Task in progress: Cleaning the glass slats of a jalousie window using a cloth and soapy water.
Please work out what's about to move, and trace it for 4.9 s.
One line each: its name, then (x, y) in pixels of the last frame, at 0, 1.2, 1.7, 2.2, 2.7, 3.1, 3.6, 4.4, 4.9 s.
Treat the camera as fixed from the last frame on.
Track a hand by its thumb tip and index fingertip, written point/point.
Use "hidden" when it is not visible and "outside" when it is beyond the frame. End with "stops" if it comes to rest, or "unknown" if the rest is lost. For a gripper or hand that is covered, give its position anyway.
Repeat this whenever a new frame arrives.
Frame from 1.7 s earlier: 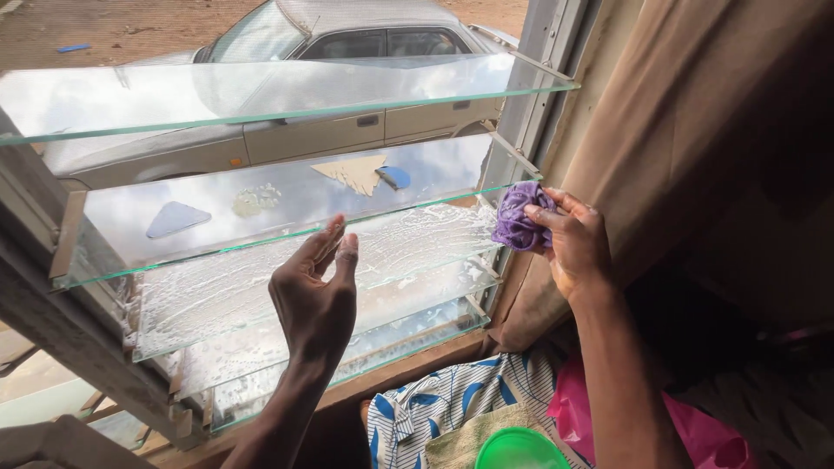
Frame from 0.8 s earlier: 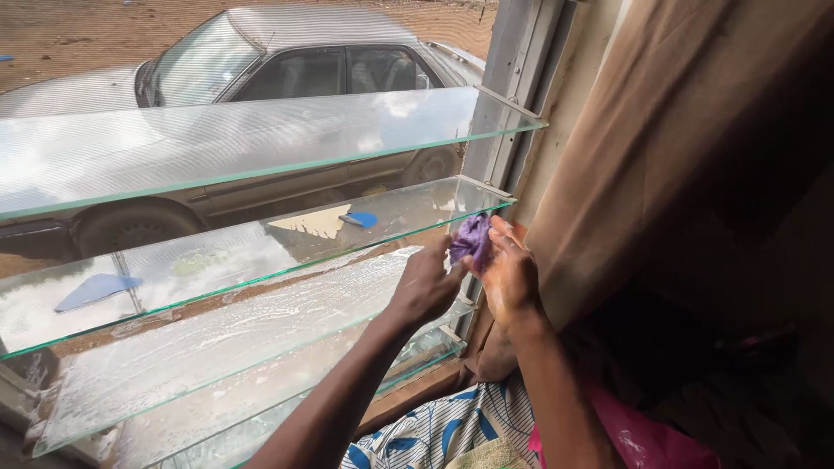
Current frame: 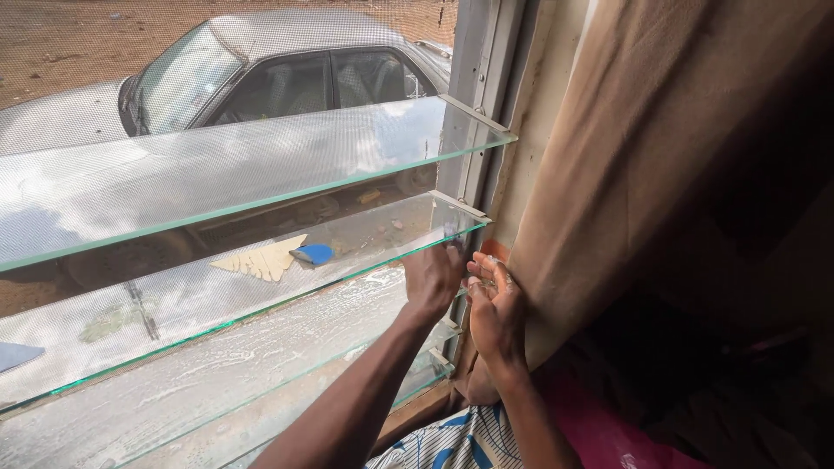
purple cloth: (451, 237) (456, 257) (445, 237) (448, 230) (451, 232) (452, 233) (459, 258) (379, 301) (325, 297)
left hand: (452, 246)/(449, 245) (462, 266)/(454, 276) (448, 238)/(439, 240) (458, 227)/(447, 221) (459, 233)/(452, 234) (450, 244)/(446, 242) (451, 266)/(448, 273) (307, 342)/(304, 345) outside
right hand: (475, 282)/(474, 257) (478, 303)/(471, 281) (463, 317)/(458, 286) (453, 305)/(463, 286) (450, 304)/(462, 286) (447, 329)/(456, 297) (451, 356)/(448, 298) (380, 316)/(372, 301) (296, 318)/(313, 305)

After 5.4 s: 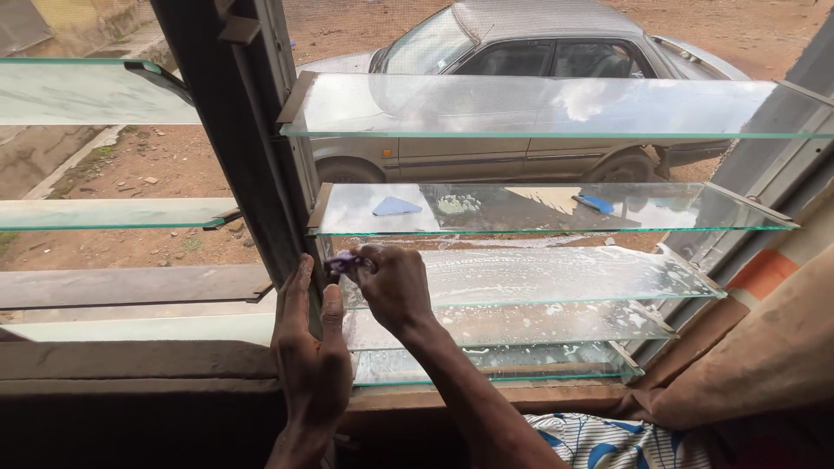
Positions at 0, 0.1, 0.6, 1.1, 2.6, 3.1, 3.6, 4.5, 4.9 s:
purple cloth: (344, 263) (351, 257) (315, 254) (311, 254) (516, 280) (499, 311) (590, 253) (645, 166) (636, 170)
left hand: (331, 288)/(306, 262) (315, 288)/(300, 261) (285, 316)/(300, 281) (289, 313)/(301, 280) (385, 338)/(393, 312) (474, 285)/(484, 284) (557, 216)/(552, 242) (511, 241)/(505, 198) (525, 245)/(500, 193)
right hand: (354, 265)/(344, 255) (351, 247)/(344, 245) (314, 250)/(310, 238) (312, 250)/(311, 247) (518, 312)/(510, 280) (506, 301)/(494, 288) (613, 216)/(598, 207) (632, 181)/(648, 143) (639, 174)/(642, 139)

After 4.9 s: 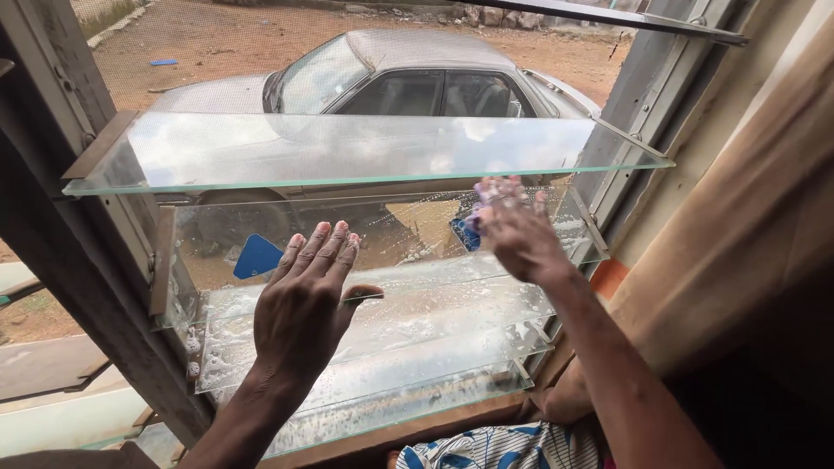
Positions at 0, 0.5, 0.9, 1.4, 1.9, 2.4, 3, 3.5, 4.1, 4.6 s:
purple cloth: (487, 205) (506, 234) (561, 212) (547, 206) (551, 204) (586, 247) (586, 218) (590, 221) (569, 240) (505, 215)
glass slat with stickers: (378, 248) (368, 261) (363, 267) (361, 267) (364, 265) (366, 256) (370, 255) (368, 257) (365, 256) (377, 253)
left hand: (379, 290)/(351, 238) (451, 293)/(438, 231) (483, 274)/(464, 229) (482, 274)/(459, 233) (487, 279)/(464, 226) (488, 280)/(464, 229) (487, 286)/(465, 231) (486, 286)/(462, 231) (486, 285)/(462, 229) (469, 296)/(452, 239)
right hand: (488, 209)/(491, 176) (497, 239)/(517, 201) (564, 225)/(555, 203) (537, 206)/(549, 189) (535, 207)/(550, 190) (590, 253)/(586, 236) (623, 202)/(614, 199) (565, 246)/(584, 233) (569, 260)/(558, 244) (507, 229)/(488, 214)

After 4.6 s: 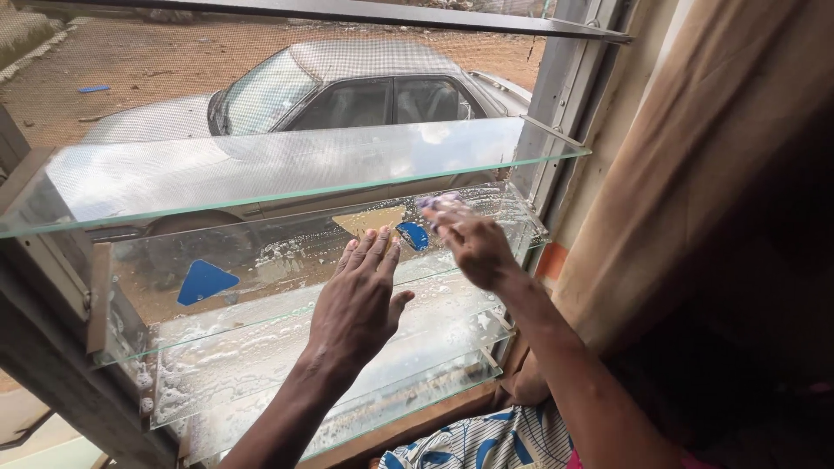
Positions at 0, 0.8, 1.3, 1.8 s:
purple cloth: (442, 211) (434, 201) (238, 246) (468, 223)
left hand: (414, 294)/(392, 240) (291, 345)/(271, 297) (212, 263)/(198, 242) (243, 282)/(207, 242)
right hand: (444, 225)/(426, 212) (433, 209)/(427, 196) (224, 294)/(229, 257) (458, 241)/(460, 217)

